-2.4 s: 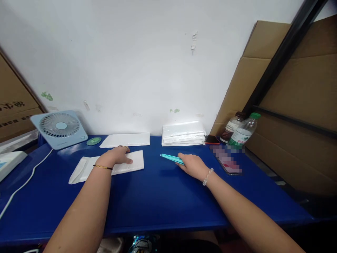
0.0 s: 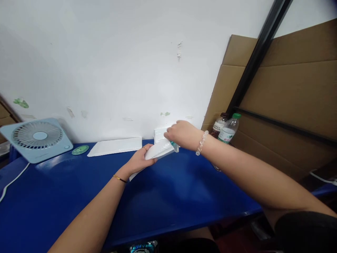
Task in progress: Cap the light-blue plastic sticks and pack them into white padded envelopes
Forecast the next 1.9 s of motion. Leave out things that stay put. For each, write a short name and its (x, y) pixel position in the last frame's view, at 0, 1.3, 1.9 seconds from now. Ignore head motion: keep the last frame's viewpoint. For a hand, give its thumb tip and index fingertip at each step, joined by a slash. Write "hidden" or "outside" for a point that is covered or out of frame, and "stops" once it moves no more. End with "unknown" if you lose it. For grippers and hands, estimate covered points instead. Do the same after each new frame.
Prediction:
white padded envelope: (153, 155) (156, 134) (170, 129)
left hand: (156, 160)/(158, 150) (141, 142)/(143, 137) (134, 153)/(129, 144)
right hand: (173, 136)/(173, 140) (168, 115)/(173, 121) (183, 126)/(187, 119)

